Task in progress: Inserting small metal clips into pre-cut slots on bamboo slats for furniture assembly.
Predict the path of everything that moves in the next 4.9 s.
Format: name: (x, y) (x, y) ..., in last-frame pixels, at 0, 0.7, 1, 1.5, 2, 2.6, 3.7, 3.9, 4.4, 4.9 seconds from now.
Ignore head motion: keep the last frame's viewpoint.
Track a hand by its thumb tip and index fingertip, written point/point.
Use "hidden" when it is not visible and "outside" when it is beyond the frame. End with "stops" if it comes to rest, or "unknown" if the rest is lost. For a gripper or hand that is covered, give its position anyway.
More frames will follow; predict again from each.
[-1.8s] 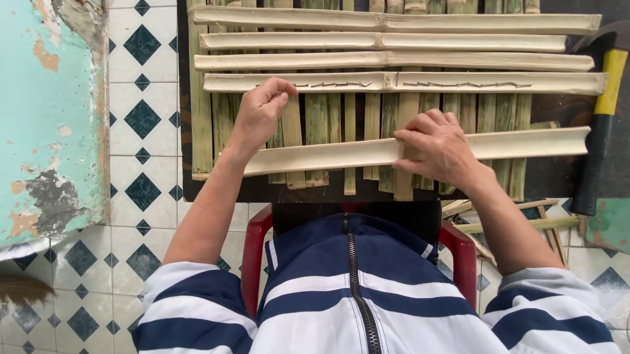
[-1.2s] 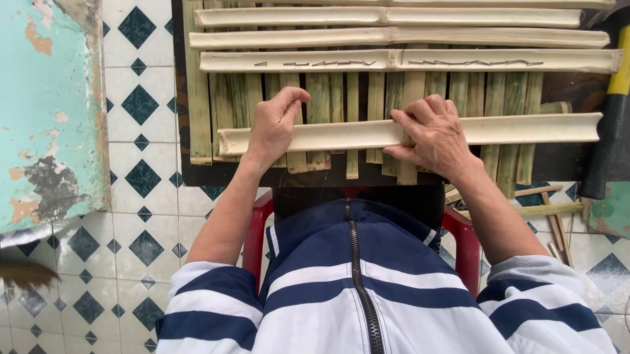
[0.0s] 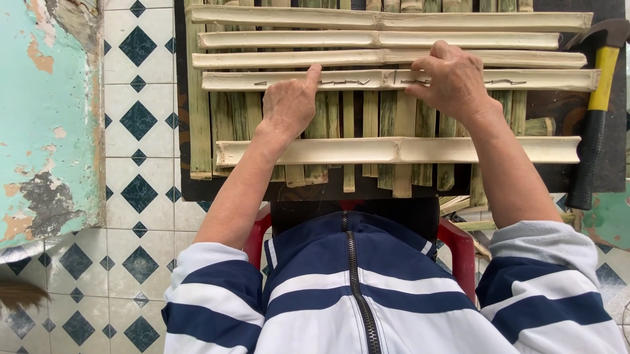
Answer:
split bamboo slat holding nails: (396, 80) (396, 113) (396, 121) stops
narrow tan bamboo slat: (387, 57) (387, 57) (387, 57) (387, 57) (388, 55) (387, 89) (384, 104) stops
short pale bamboo slat: (378, 39) (378, 39) (378, 39) (378, 39) (378, 39) (378, 39) (380, 39) (381, 46) (382, 83) (379, 86)
left hand: (295, 85)/(316, 61) (301, 111)/(310, 116) (298, 120)/(309, 127) (307, 122)/(312, 127) (284, 63)/(307, 45) (305, 83)/(303, 95) (283, 51)/(313, 24) (291, 49)/(311, 51) (303, 77)/(310, 88) (305, 52)/(316, 44)
right hand: (408, 90)/(417, 72) (406, 121)/(414, 111) (406, 128)/(413, 116) (410, 120)/(413, 119) (417, 57)/(424, 56) (414, 86)/(418, 81) (426, 33)/(427, 37) (422, 41)/(423, 44) (421, 74)/(425, 73) (433, 38)/(437, 35)

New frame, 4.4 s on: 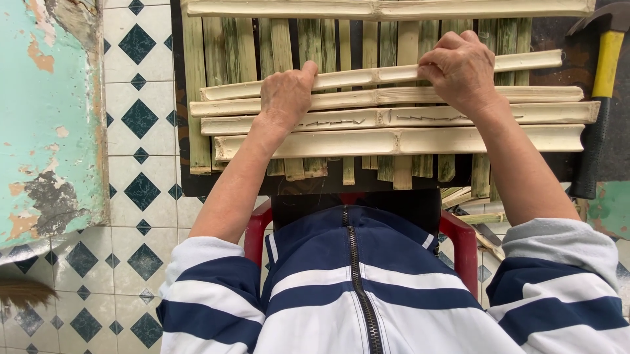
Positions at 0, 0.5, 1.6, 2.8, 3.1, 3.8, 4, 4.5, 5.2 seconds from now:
long split bamboo slat: (386, 10) (386, 10) (387, 62) stops
left hand: (299, 71)/(306, 83) (300, 46)/(312, 38) (295, 54)/(302, 67) (321, 132)/(336, 122) (323, 130)/(342, 123) (348, 139)/(356, 122) (346, 136)/(353, 119) (330, 129)/(335, 110) (388, 124)/(398, 66)
right hand: (419, 66)/(422, 65) (430, 29)/(434, 25) (416, 52)/(414, 53) (390, 107)/(390, 105) (390, 110)/(394, 109) (353, 137)/(360, 139) (349, 136)/(353, 138) (396, 115)/(397, 116) (390, 114)/(392, 116)

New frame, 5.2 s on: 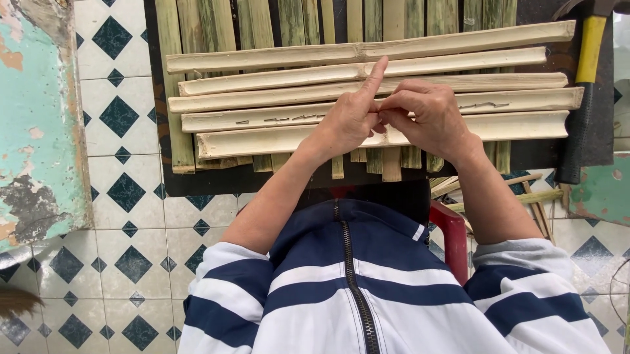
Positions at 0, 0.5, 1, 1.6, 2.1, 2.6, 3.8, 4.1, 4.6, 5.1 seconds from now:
left hand: (377, 117)/(386, 57) (376, 105)/(371, 113) (376, 99)/(371, 106) (366, 109)/(363, 105) (355, 117)/(356, 105) (357, 119)/(358, 109) (370, 114)/(371, 112) (370, 112)/(373, 111) (387, 147)/(389, 138) (371, 158)/(374, 148)
right hand: (378, 107)/(381, 109) (393, 101)/(396, 103) (398, 107)/(401, 108) (379, 112)/(382, 107) (379, 109)/(387, 109) (384, 110)/(392, 106) (404, 105)/(409, 105) (447, 85)/(452, 85) (497, 94)/(504, 97) (401, 108)/(403, 108)

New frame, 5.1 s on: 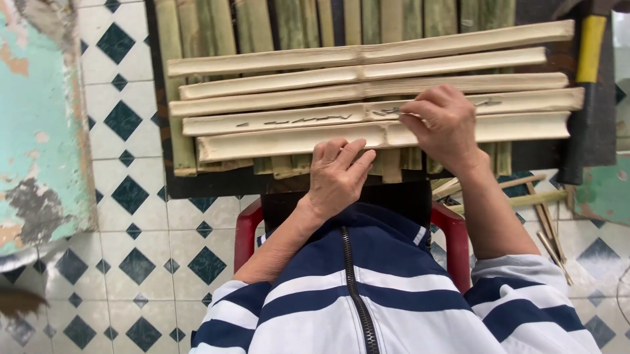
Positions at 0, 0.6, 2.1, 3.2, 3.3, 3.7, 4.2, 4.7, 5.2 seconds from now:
bunch of small metal nails: (300, 121) (300, 121) (285, 123) (289, 121) (289, 120) (299, 121) (309, 119) (317, 119) (322, 119)
left hand: (370, 162)/(373, 152) (235, 133)/(229, 129) (276, 131)/(271, 126) (286, 136)/(280, 124) (287, 136)/(281, 124) (295, 136)/(291, 125) (305, 135)/(302, 123) (310, 135)/(308, 122) (317, 135)/(312, 123)
right hand: (401, 112)/(403, 111) (340, 114)/(344, 114) (341, 113)/(347, 114) (302, 119)/(314, 119) (305, 117)/(316, 120) (320, 117)/(329, 120) (321, 118)/(330, 119) (325, 111)/(331, 114) (340, 115)/(345, 115)

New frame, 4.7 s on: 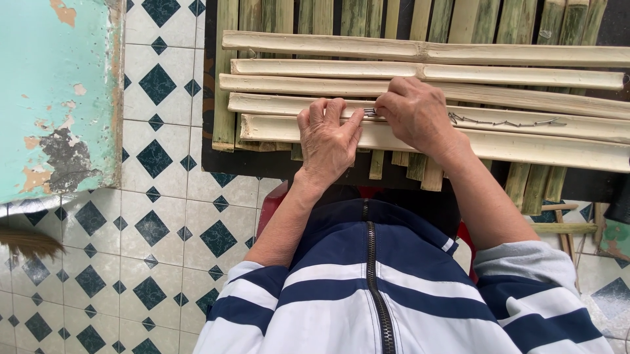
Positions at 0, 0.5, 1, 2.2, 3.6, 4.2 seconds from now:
bunch of small metal nails: (369, 112) (376, 113) (384, 113) stops
bunch of small metal nails: (492, 123) (492, 123) (492, 123) (452, 117) stops
left hand: (359, 127)/(361, 113) (366, 128)/(364, 115) (370, 129)/(371, 116) (378, 132)/(377, 117) (427, 139)/(433, 117) (443, 114)/(433, 117)
right hand: (378, 105)/(382, 109) (391, 111)/(397, 112) (410, 110)/(413, 110) (448, 110)/(451, 114) (450, 111)/(452, 114) (452, 114)/(461, 116)

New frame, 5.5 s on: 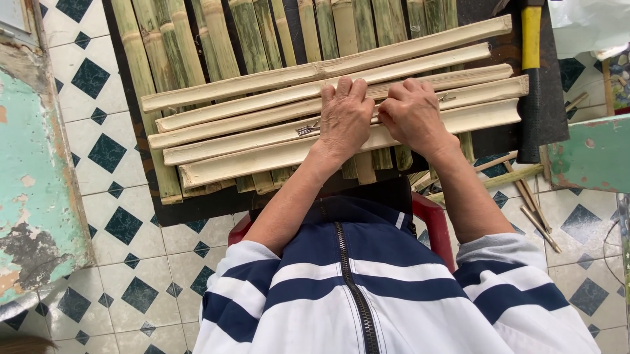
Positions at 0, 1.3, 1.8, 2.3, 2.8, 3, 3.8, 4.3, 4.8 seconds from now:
bunch of small metal nails: (376, 115) (402, 109) (399, 106) (356, 118) (356, 118) (356, 118) (354, 119) (308, 129) (311, 130)
left hand: (367, 109)/(363, 112) (393, 107)/(389, 112) (384, 106)/(383, 108) (339, 116)/(338, 118) (312, 119)/(310, 115) (303, 120)/(301, 116) (310, 126)/(309, 123) (296, 134)/(293, 129) (382, 110)/(383, 121)
right hand: (379, 111)/(389, 112) (404, 108)/(413, 109) (403, 107)/(416, 105) (408, 103)/(411, 108) (408, 106)/(415, 110) (404, 109)/(412, 115) (371, 116)/(377, 119) (336, 115)/(337, 116) (452, 94)/(454, 96)

